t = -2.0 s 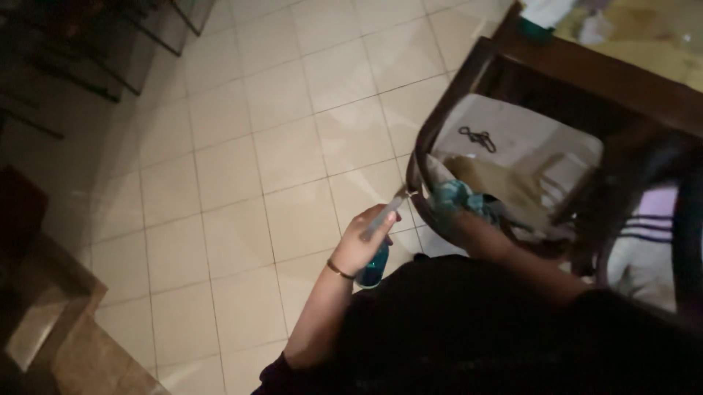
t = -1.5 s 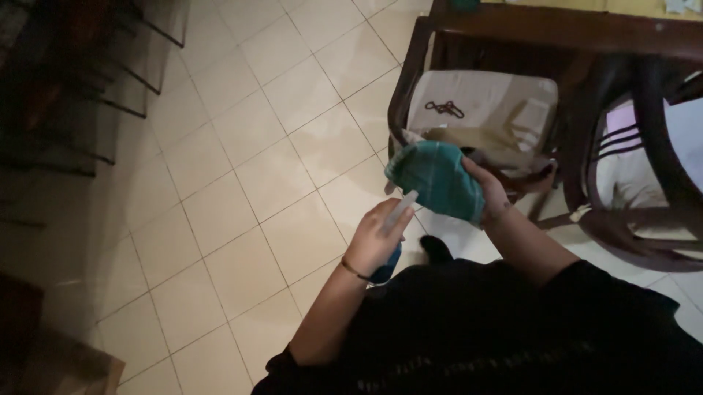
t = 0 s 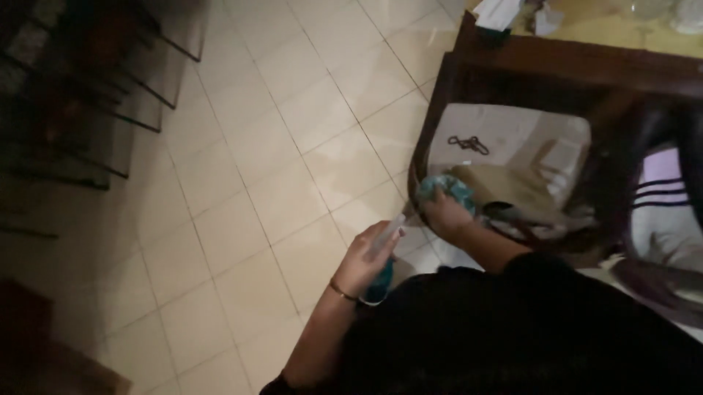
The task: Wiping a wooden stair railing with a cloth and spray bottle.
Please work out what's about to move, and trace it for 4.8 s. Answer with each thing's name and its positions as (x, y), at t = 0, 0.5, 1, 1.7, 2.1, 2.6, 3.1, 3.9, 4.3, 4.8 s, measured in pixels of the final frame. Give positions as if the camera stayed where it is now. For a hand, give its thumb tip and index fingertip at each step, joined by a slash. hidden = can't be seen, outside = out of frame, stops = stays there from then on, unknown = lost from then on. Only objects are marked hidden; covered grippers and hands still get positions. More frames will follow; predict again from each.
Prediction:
blue spray bottle: (380, 267) (317, 264) (355, 253) (372, 253) (394, 238) (391, 243) (364, 260) (403, 263) (412, 264) (465, 281)
teal checked cloth: (445, 194) (455, 199) (461, 205) (440, 173) (495, 226) (496, 225) (439, 178) (460, 209) (470, 217) (525, 272)
left hand: (398, 236)/(401, 234) (341, 235)/(347, 236) (376, 222)/(382, 222) (386, 217)/(391, 215) (422, 214)/(425, 212) (422, 220)/(426, 216) (379, 223)/(383, 228) (436, 236)/(436, 231) (450, 242)/(447, 236) (515, 275)/(508, 272)
right hand: (428, 217)/(422, 209) (446, 226)/(437, 214) (446, 228)/(440, 216) (416, 199)/(415, 181) (492, 259)/(470, 245) (483, 257)/(470, 246) (414, 215)/(413, 191) (489, 186)/(466, 185) (503, 200)/(477, 192) (559, 271)/(539, 248)

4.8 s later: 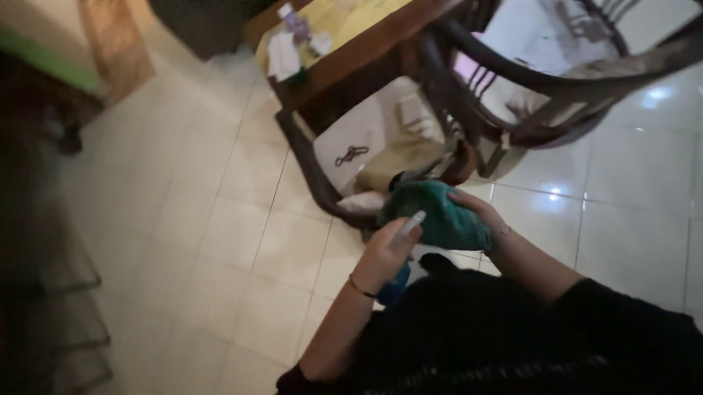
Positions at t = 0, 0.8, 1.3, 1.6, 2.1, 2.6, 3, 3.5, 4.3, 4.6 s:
blue spray bottle: (399, 263) (456, 163) (446, 135) (433, 127) (428, 121) (425, 125) (425, 129) (415, 130) (440, 134) (438, 138)
teal checked cloth: (437, 214) (542, 118) (472, 123) (467, 109) (477, 123) (462, 105) (482, 138) (450, 79) (478, 145) (474, 134)
left hand: (419, 229)/(419, 229) (478, 130)/(474, 127) (462, 102)/(460, 104) (449, 99)/(444, 98) (445, 92)/(443, 98) (442, 100)/(443, 101) (440, 105)/(439, 102) (424, 115)/(420, 107) (454, 98)/(450, 100) (451, 106)/(448, 108)
right hand: (452, 194)/(430, 191) (527, 119)/(533, 113) (457, 132)/(453, 123) (450, 128)/(442, 119) (455, 143)/(453, 131) (445, 123)/(436, 117) (465, 162)/(455, 147) (431, 96)/(425, 87) (469, 168)/(461, 156) (456, 144)/(455, 137)

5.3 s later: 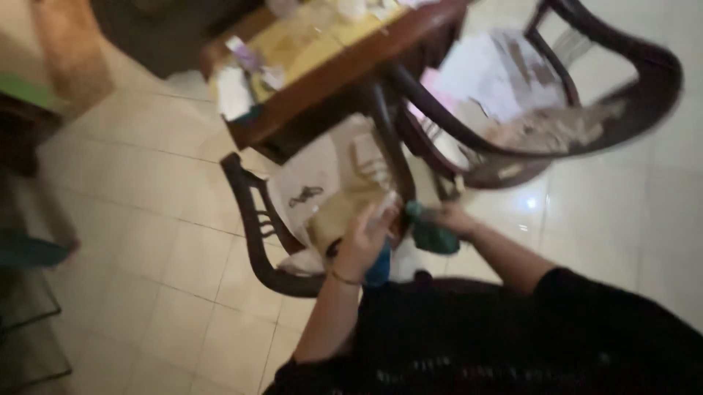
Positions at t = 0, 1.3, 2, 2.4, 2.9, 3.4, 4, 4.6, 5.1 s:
blue spray bottle: (379, 248) (439, 208) (466, 201) (485, 188) (484, 195) (481, 196) (562, 175) (562, 177) (589, 168)
teal checked cloth: (433, 230) (569, 146) (481, 150) (540, 156) (488, 151) (532, 149) (571, 149) outside (642, 138)
left hand: (392, 221)/(393, 212) (467, 173)/(463, 180) (473, 167)/(470, 164) (498, 153)/(493, 154) (495, 158)/(489, 157) (490, 161)/(485, 161) (595, 143)/(582, 151) (598, 147)/(583, 157) (628, 144)/(608, 153)
right hand: (429, 223)/(424, 215) (544, 171)/(537, 161) (467, 177)/(460, 160) (544, 188)/(523, 179) (475, 183)/(459, 165) (537, 179)/(507, 170) (553, 178)/(536, 159) (662, 129)/(663, 127) (652, 122)/(666, 113)

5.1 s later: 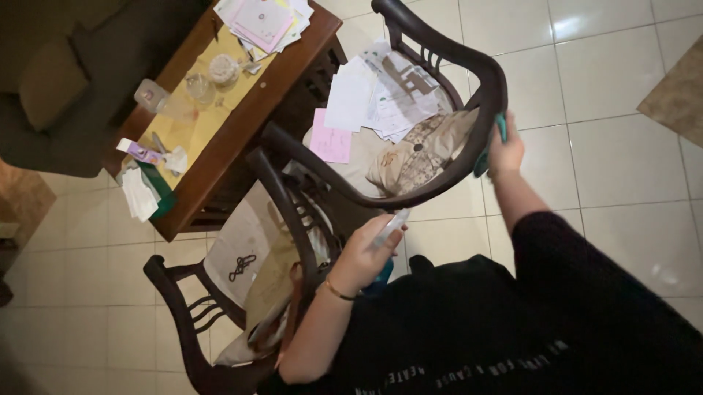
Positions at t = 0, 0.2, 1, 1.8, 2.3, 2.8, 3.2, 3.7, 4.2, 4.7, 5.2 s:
blue spray bottle: (381, 259) (385, 258) (347, 276) (399, 241) (448, 225) (449, 237) (452, 252) (468, 248) (472, 243) (452, 246) (441, 258)
teal checked cloth: (493, 143) (508, 126) (488, 168) (493, 147) (501, 126) (503, 121) (465, 172) (469, 159) (474, 152) (475, 126) (485, 128)
left hand: (400, 233)/(405, 229) (405, 230)/(410, 222) (362, 243)/(371, 240) (413, 205)/(418, 201) (456, 188)/(455, 181) (452, 197)/(449, 194) (460, 212)/(452, 203) (483, 210)/(473, 201) (489, 195)/(475, 200) (463, 204)/(454, 198) (448, 214)/(437, 201)
right hand: (495, 127)/(506, 113) (483, 138)/(486, 114) (453, 166)/(482, 131) (454, 184)/(456, 165) (467, 165)/(468, 150) (471, 162)/(465, 145) (440, 202)/(431, 188) (486, 125)/(459, 129) (495, 126)/(450, 129) (455, 163)/(450, 149) (481, 165)/(471, 155)

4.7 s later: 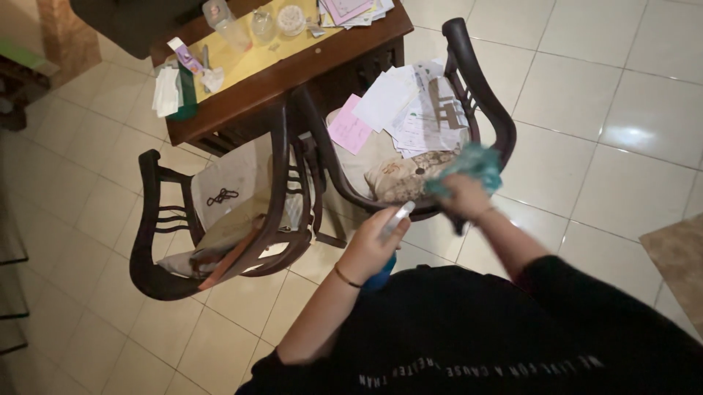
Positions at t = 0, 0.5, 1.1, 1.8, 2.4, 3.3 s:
blue spray bottle: (383, 253) (370, 258) (373, 268) (377, 276) (385, 284) (411, 267)
teal checked cloth: (470, 172) (478, 179) (443, 194) (490, 180) (508, 156) (510, 134)
left hand: (409, 224)/(408, 217) (392, 225)/(393, 212) (397, 232)/(400, 226) (404, 244)/(405, 238) (411, 251)/(408, 242) (444, 238)/(439, 228)
right hand: (438, 195)/(440, 181) (459, 209)/(455, 196) (422, 221)/(415, 207) (464, 207)/(473, 187) (495, 160)/(509, 151) (493, 141)/(501, 135)

